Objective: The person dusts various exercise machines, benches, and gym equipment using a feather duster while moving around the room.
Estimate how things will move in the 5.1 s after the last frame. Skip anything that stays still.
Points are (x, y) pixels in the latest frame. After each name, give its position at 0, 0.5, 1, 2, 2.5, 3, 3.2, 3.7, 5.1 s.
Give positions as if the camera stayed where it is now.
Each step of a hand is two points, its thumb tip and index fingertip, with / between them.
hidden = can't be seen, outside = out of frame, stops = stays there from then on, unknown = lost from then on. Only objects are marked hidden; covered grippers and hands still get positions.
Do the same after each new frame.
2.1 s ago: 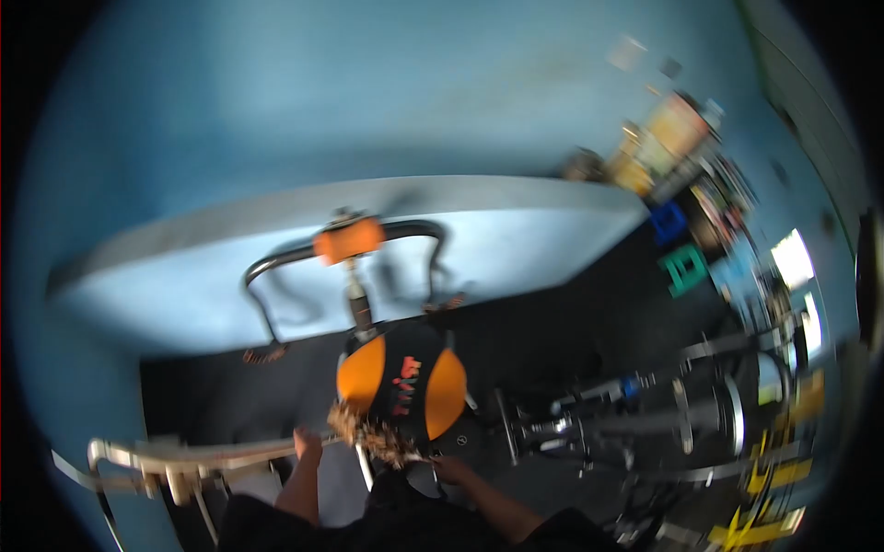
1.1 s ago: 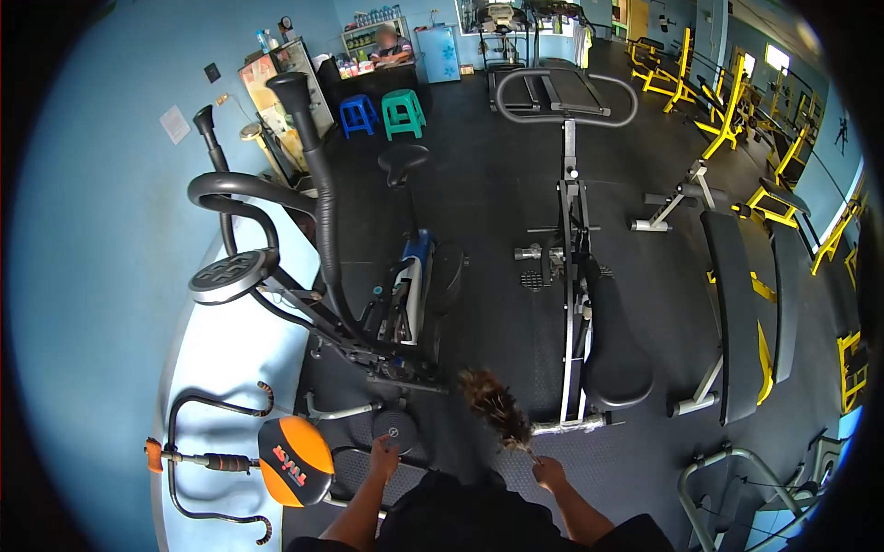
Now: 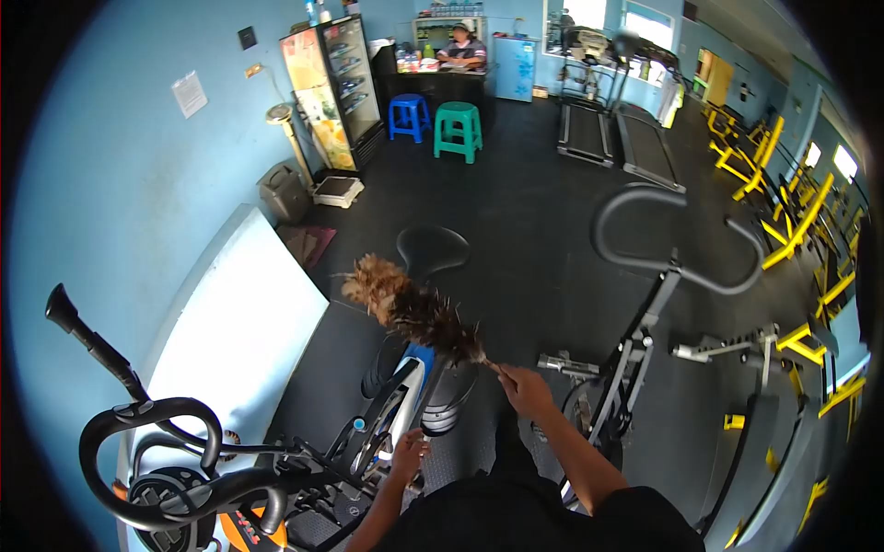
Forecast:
brown feather duster: (425, 319) (456, 224) (436, 252) (389, 341) (353, 386) (369, 337) (396, 325) (412, 310) (429, 347)
left hand: (421, 442)/(419, 431) (429, 346)/(414, 338) (425, 290)/(398, 279) (396, 407)/(412, 412) (373, 396)/(364, 397) (388, 391)/(381, 388) (393, 389)/(386, 386) (415, 367)/(409, 365) (446, 450)/(434, 446)
right hand: (504, 379)/(503, 370) (510, 276)/(508, 271) (513, 270)/(511, 267) (426, 340)/(417, 343) (374, 381)/(378, 381) (371, 310)/(377, 315) (403, 282)/(402, 293) (441, 270)/(435, 278) (445, 334)/(447, 335)

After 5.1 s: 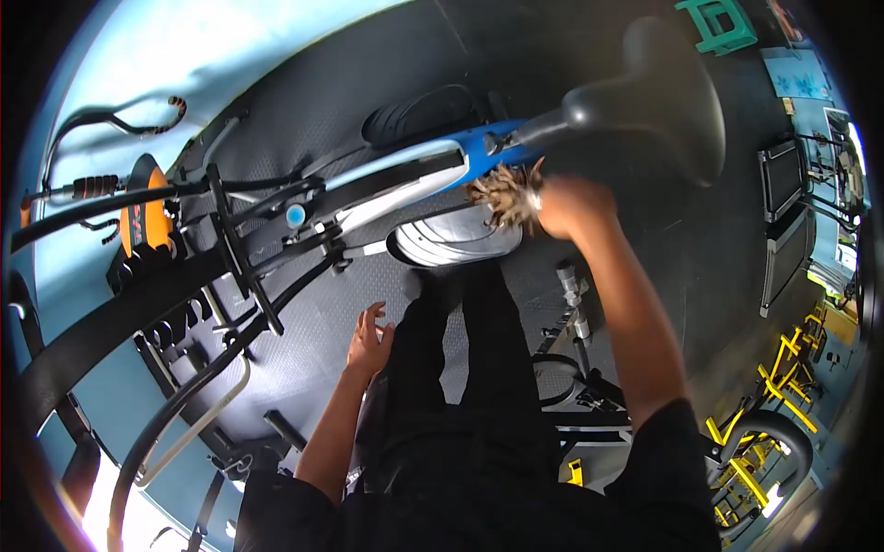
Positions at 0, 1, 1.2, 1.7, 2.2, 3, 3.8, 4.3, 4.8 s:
brown feather duster: (511, 196) (446, 249) (484, 264) (444, 279) (457, 140) (415, 119) (271, 223) (306, 267) (191, 176)
left hand: (391, 328)/(382, 306) (378, 321)/(368, 300) (395, 308)/(387, 287) (388, 297)/(378, 278) (348, 221)/(341, 209) (373, 227)/(350, 203) (307, 254)/(276, 240) (293, 306)/(299, 304) (270, 352)/(266, 347)
right hand: (553, 212)/(552, 209) (533, 300)/(526, 277) (574, 317)/(565, 295) (550, 276)/(533, 260) (579, 227)/(567, 218) (453, 170)/(447, 152) (427, 234)/(392, 214) (489, 248)/(446, 233) (334, 182)/(306, 166)

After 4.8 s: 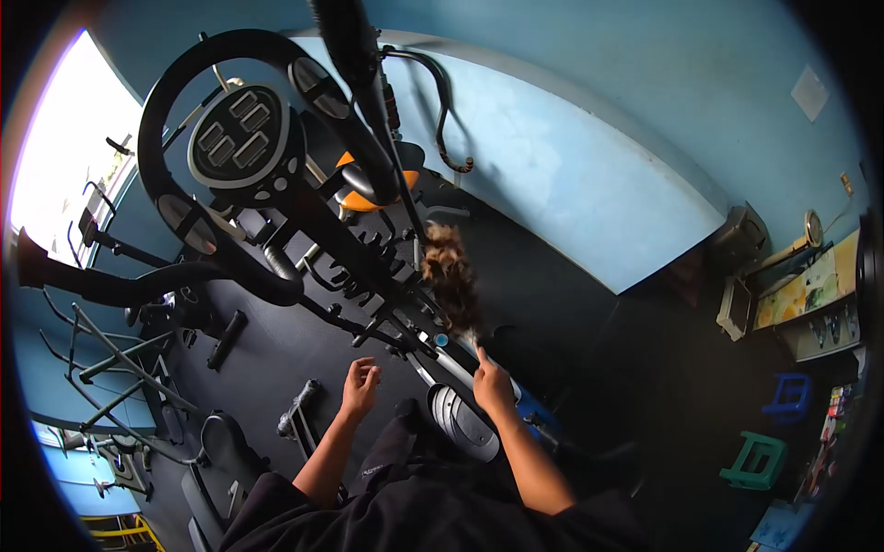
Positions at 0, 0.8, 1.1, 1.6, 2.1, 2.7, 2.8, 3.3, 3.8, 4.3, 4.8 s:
brown feather duster: (452, 283) (397, 333) (390, 302) (399, 320) (391, 279) (442, 260) (440, 268) (500, 241) (410, 42) (375, 124) (277, 249)
left hand: (376, 368)/(374, 362) (349, 364)/(342, 351) (340, 346)/(335, 331) (361, 369)/(353, 354) (266, 305)/(227, 283) (288, 276)/(285, 272) (288, 277)/(284, 275) (292, 280)/(286, 275) (302, 280)/(285, 269) (254, 293)/(216, 252) (173, 284)/(209, 245)
right hand: (480, 372)/(481, 352) (472, 429)/(468, 411) (454, 416)/(452, 397) (465, 423)/(461, 405) (466, 404)/(462, 383) (506, 329)/(500, 313) (501, 330)/(494, 317) (549, 325)/(540, 314) (548, 306)/(538, 256) (488, 368)/(489, 332) (375, 420)/(363, 401)

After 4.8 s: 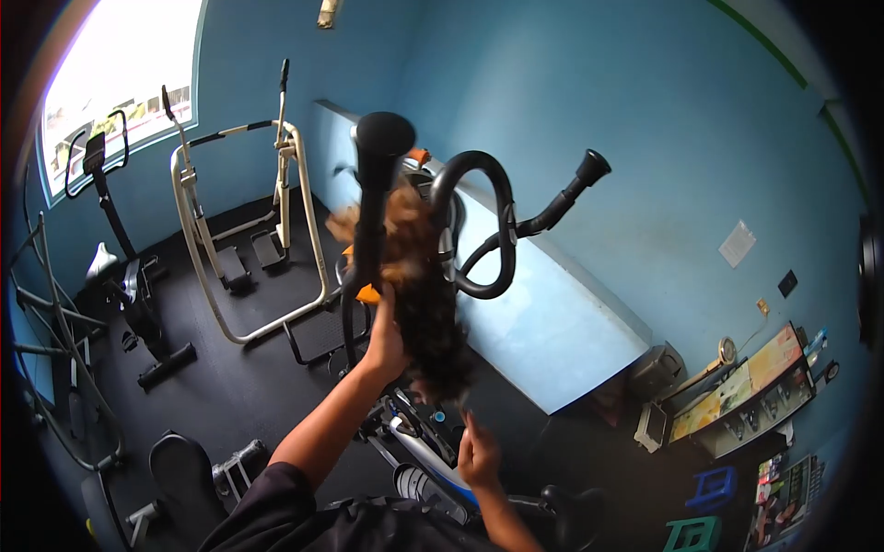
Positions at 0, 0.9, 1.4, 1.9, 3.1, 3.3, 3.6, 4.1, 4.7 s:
brown feather duster: (421, 301) (378, 257) (350, 251) (352, 406) (526, 543) outside (564, 503) (611, 527) outside
left hand: (390, 287)/(425, 276) (357, 292)/(353, 269) (277, 266)/(329, 257) (309, 357)/(324, 359) (514, 487)/(513, 476) (563, 501)/(572, 487) (551, 487)/(551, 485) (602, 514)/(611, 493) (598, 535)/(598, 527)
right hand: (466, 435)/(470, 416) (403, 403)/(409, 380) (410, 416)/(410, 388) (399, 455)/(397, 442) outside outside outside outside outside

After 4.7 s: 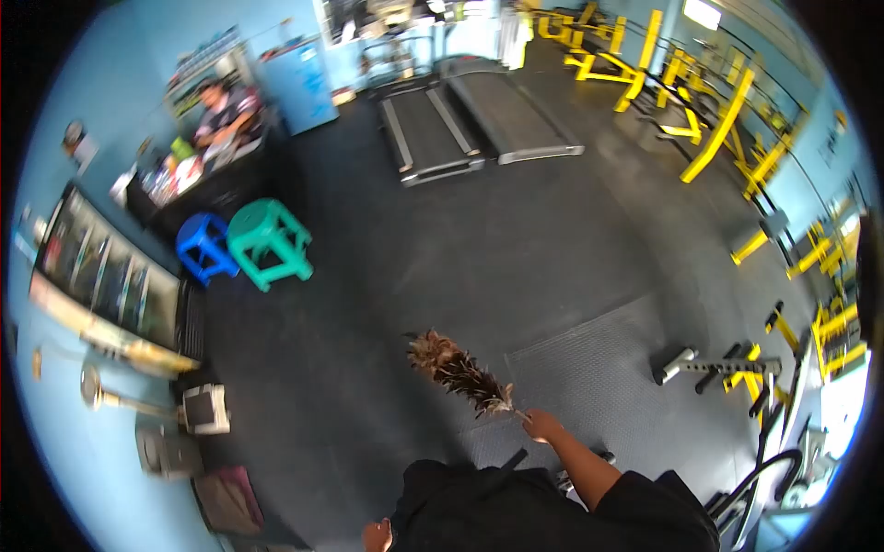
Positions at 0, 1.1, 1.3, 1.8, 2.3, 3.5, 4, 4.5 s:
brown feather duster: (467, 378) (597, 311) (629, 257) (630, 198) hidden (621, 110) (579, 54) (570, 59)
left hand: (386, 525)/(377, 529) (502, 226)/(498, 228) (515, 202)/(516, 206) (544, 162)/(539, 166) (585, 114)/(583, 117) (572, 58)/(571, 60) (546, 57)/(542, 62) (523, 45)/(524, 45)
right hand: (524, 426)/(527, 423) (609, 313)/(612, 320) (629, 274)/(631, 282) (638, 215)/(640, 225) (660, 161)/(661, 166) (621, 109)/(620, 110) (589, 62)/(590, 65) (580, 61)/(582, 63)

